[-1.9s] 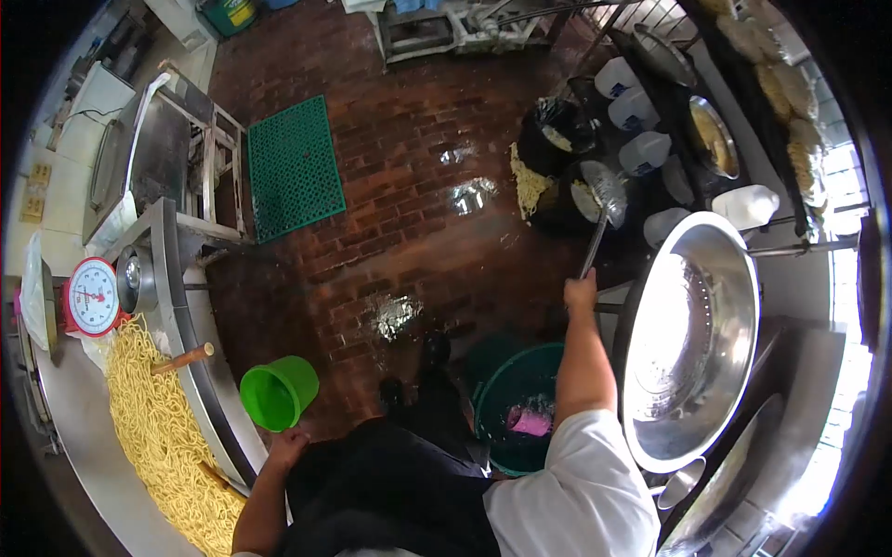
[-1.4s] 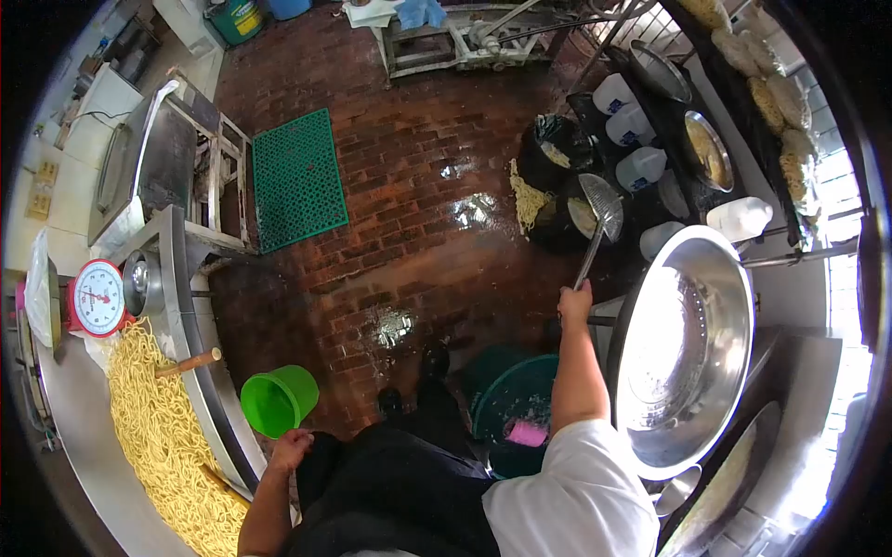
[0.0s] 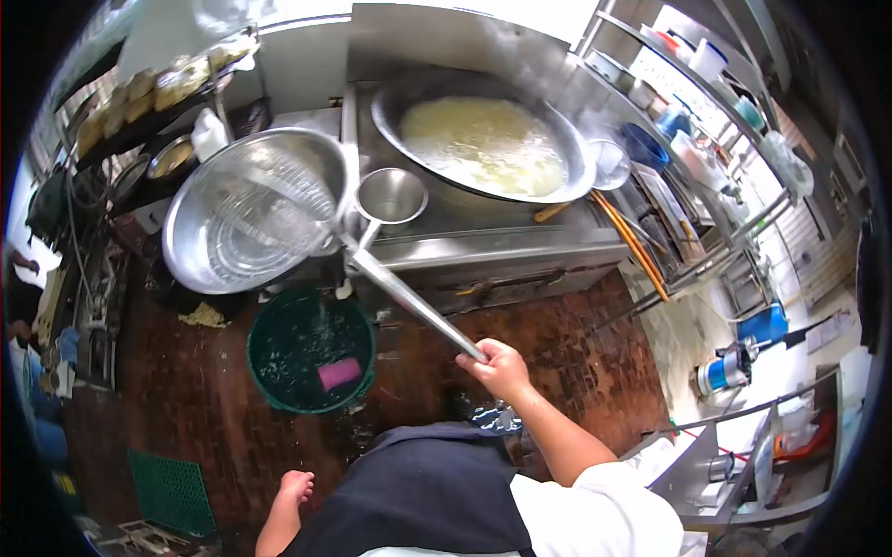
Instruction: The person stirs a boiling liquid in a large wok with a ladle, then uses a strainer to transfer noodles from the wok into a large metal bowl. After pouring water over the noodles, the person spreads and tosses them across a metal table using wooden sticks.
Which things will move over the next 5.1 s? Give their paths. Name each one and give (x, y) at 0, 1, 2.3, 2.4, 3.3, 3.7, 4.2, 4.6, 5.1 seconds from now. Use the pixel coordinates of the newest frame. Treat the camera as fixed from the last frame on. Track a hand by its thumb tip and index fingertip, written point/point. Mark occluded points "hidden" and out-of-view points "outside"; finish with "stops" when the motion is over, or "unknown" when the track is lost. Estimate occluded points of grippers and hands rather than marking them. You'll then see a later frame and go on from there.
wire skimmer with metal handle: (328, 230) (712, 231) (669, 205) (670, 204) (627, 194) (623, 197) (630, 186) stops
mesh strainer with wooden handle: (592, 181) (592, 181) (630, 179) (632, 183) (629, 202) (628, 202) (611, 212) (655, 265) (655, 265)
left hand: (312, 474)/(312, 479) (577, 228)/(562, 220) (613, 223)/(607, 221) (612, 229)/(604, 226) (596, 261)/(586, 258) (590, 245)/(572, 245) (550, 225)/(527, 226) (525, 388)/(515, 393) outside/(469, 552)
right hand: (461, 358)/(474, 362) (681, 304)/(680, 313) (660, 274)/(661, 281) (660, 271)/(661, 278) (620, 251)/(621, 255) (619, 249)/(620, 254) (628, 246)/(630, 234) (547, 314)/(538, 301) (414, 525)/(392, 525)

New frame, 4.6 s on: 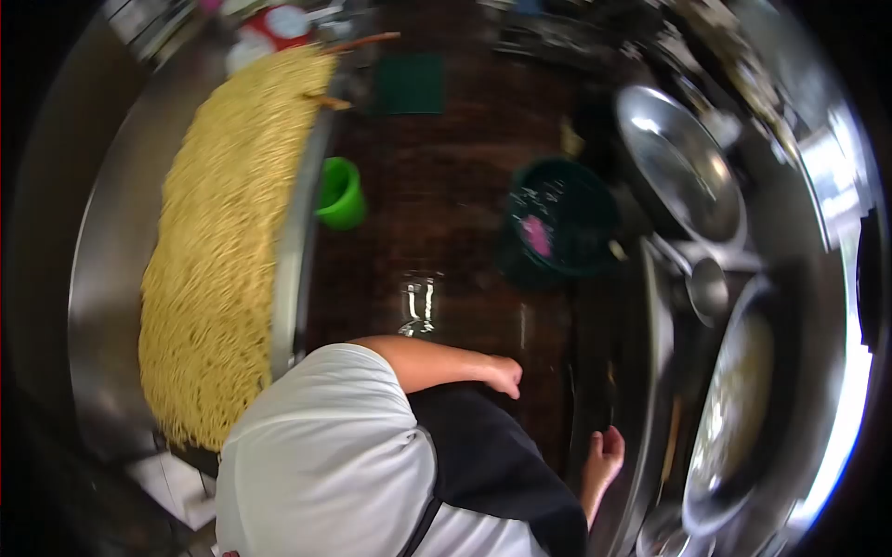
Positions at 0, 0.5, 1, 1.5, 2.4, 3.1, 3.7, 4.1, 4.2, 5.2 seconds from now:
yellowish wooden stick: (325, 102) (325, 102) (325, 102) (303, 118) (187, 396) (151, 383) (176, 398) (158, 352) (163, 346) (308, 353)
reddish-brown wooden stick: (362, 42) (362, 42) (362, 42) (342, 40) (148, 221) (168, 153) (177, 249) (160, 177) (159, 199) (232, 254)
large pile of yellow noodles: (223, 251) (223, 251) (223, 251) (223, 251) (219, 261) (201, 254) (201, 258) (215, 259) (220, 260) (215, 275)
left hand: (515, 397)/(509, 389) (347, 261)/(352, 264) (326, 109)/(341, 121) (290, 101)/(303, 102) (185, 402)/(193, 408) (150, 396)/(155, 401) (155, 424)/(161, 434) (150, 365)/(154, 372) (154, 358)/(159, 364) (179, 382)/(192, 394)
right hand: (595, 432)/(609, 426) (417, 211)/(420, 197) (361, 52)/(362, 47) (360, 29)/(366, 32) (144, 187)/(145, 191) (185, 60)/(172, 69) (173, 210)/(167, 220) (157, 119)/(155, 122) (153, 162)/(156, 161) (225, 233)/(227, 235)

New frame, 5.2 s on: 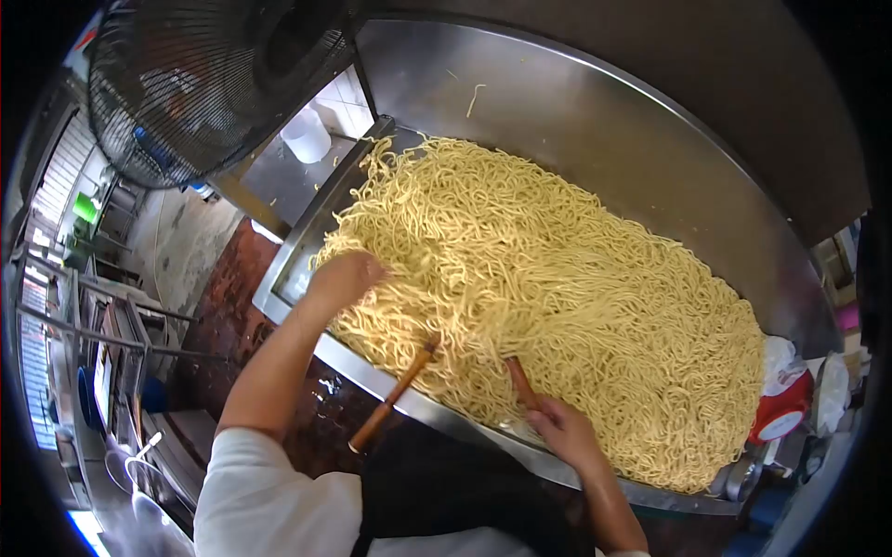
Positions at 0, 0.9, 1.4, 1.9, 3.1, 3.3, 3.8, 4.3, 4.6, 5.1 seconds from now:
handful of noodle scraps: hidden (383, 144) (392, 142) (394, 143) (422, 156) (431, 149) (461, 101) (474, 140) (474, 150) (482, 116)
left hand: (383, 266)/(372, 269) (376, 141)/(375, 144) (387, 145)/(384, 139) (390, 146)/(382, 142) (439, 154)/(425, 161) (443, 153)/(432, 160) (475, 97)/(472, 98) (482, 154)/(478, 157) (473, 155)/(472, 150) (481, 121)/(479, 121)
right hand: (531, 417)/(540, 398) (560, 445)/(572, 434) (550, 441)/(562, 432) (550, 438)/(562, 431) (546, 444)/(559, 435) (547, 453)/(559, 445) (577, 446)/(591, 436) (562, 475)/(575, 467) (566, 481)/(578, 476) (571, 468)/(583, 463)

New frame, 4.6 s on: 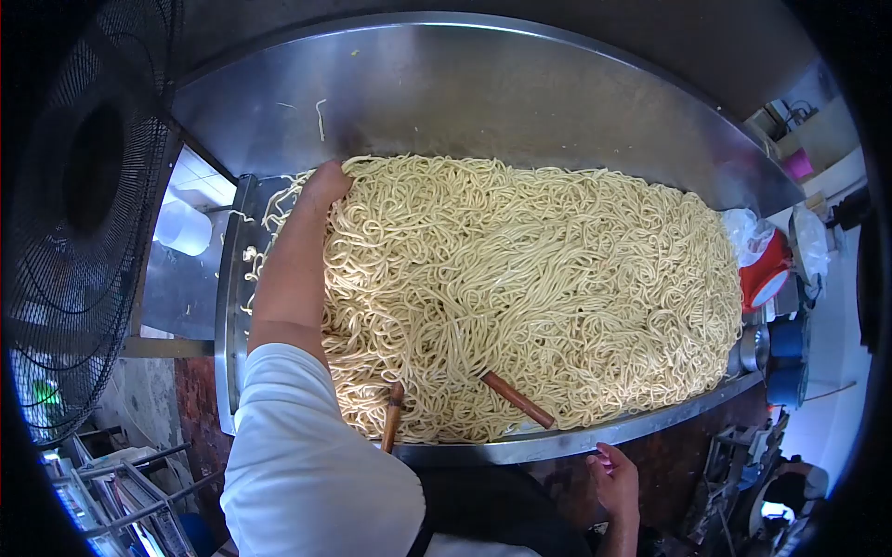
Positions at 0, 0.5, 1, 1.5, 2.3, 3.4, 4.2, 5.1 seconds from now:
handful of noodle scraps: (346, 170) (337, 135) (516, 241) (643, 444) (689, 523) hidden hidden hidden
single noodle strand: hidden hidden hidden hidden hidden (672, 227) hidden (815, 275)
left hand: (347, 177)/(345, 171) (337, 142)/(335, 141) (529, 252)/(537, 249) (636, 453)/(650, 438) (693, 528)/(697, 522) (668, 240)/(656, 234) (592, 175)/(582, 174) (854, 225)/(848, 206)
right hand: (593, 460)/(601, 447) (591, 448)/(600, 435) (593, 350)/(540, 343) (647, 414)/(635, 402) (684, 517)/(689, 509) (666, 482)/(662, 478) (640, 518)/(637, 518) (707, 436)/(703, 432)

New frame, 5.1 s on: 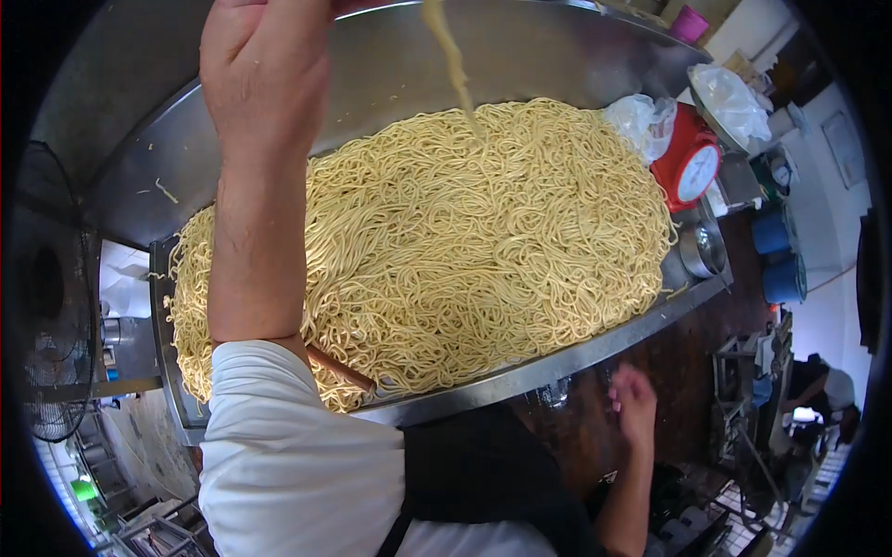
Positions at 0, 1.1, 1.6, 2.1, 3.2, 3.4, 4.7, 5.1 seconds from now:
yellowish wooden stick: hidden hidden (348, 540) (266, 433) (209, 375) (197, 361) (359, 257) (273, 369)
reddish-brown wooden stick: (339, 368) (339, 368) (339, 368) (339, 368) (283, 241) (329, 289) (480, 236) (579, 296)
large pile of yellow noodles: (439, 251) (439, 251) (439, 251) (439, 251) (369, 268) (361, 273) (406, 254) (392, 264)
single noodle strand: (453, 63) (662, 513) hidden hidden hidden hidden hidden hidden
left hand: outside (642, 415)/(648, 385) (513, 458)/(497, 426) (275, 460)/(263, 460) (180, 316)/(183, 318) (198, 404)/(196, 403) (329, 306)/(321, 301) (238, 430)/(229, 425)
right hand: (619, 379)/(618, 373) (663, 521)/(668, 519) (624, 429)/(626, 418) (411, 405)/(414, 386) (301, 250)/(317, 242) (381, 303)/(354, 280) (522, 264)/(525, 253) (656, 311)/(653, 305)

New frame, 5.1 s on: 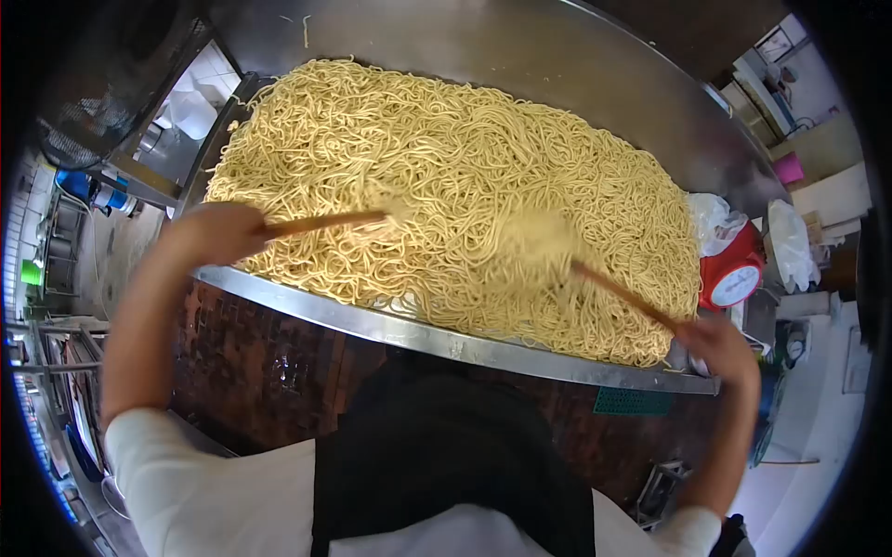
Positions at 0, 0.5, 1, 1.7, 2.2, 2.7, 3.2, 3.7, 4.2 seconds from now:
yellowish wooden stick: (318, 223) (226, 255) (246, 248) (357, 264) (388, 325) stops
reddish-brown wooden stick: (627, 298) (618, 303) (621, 308) (662, 332) (579, 326) stops
large pile of yellow noodles: (460, 209) (445, 207) (454, 207) (440, 213) stops
left hand: (263, 243)/(253, 236) (150, 313)/(152, 311) (170, 324)/(169, 307) (333, 319)/(312, 313) (293, 230)/(283, 221) (231, 121)/(230, 116) (235, 124)/(234, 124) (229, 146)/(223, 144) (223, 158)/(215, 150)
right hand: (683, 337)/(679, 335) (732, 375)/(727, 340) (716, 372)/(714, 347) (744, 389)/(738, 376) (610, 335)/(615, 317) (505, 384)/(521, 369) (464, 382)/(485, 371) (464, 385)/(486, 374) (458, 388)/(480, 377)

